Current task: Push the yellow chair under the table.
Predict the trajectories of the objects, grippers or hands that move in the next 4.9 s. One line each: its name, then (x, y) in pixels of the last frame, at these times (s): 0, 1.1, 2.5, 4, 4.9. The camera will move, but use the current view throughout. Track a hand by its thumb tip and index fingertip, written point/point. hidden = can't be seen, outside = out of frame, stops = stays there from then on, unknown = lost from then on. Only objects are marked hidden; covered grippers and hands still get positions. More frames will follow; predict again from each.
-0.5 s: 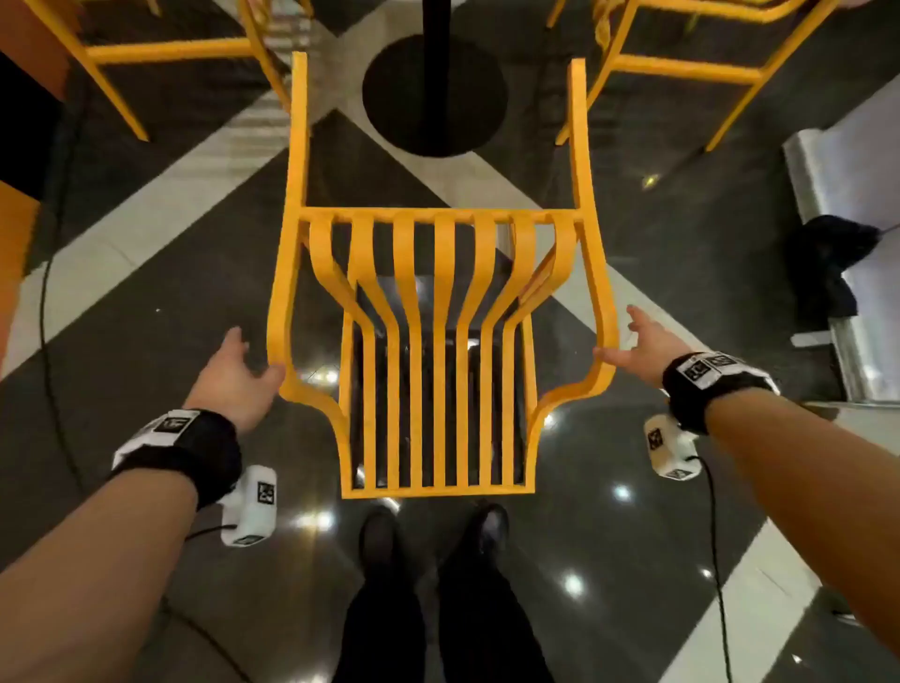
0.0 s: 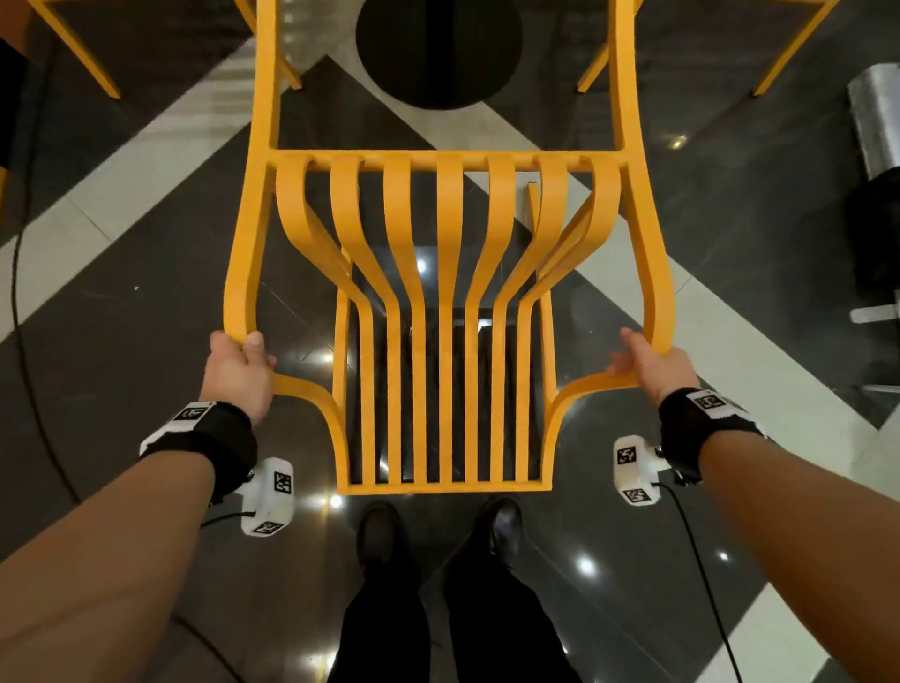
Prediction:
yellow slatted armchair: (447, 303) (448, 400) (558, 131) outside (405, 142)
left hand: (250, 332)/(251, 347) (317, 618)/(291, 600) (278, 319)/(239, 327) outside unknown
right hand: (624, 333)/(611, 364) (823, 234)/(849, 222) outside/(837, 331) outside unknown

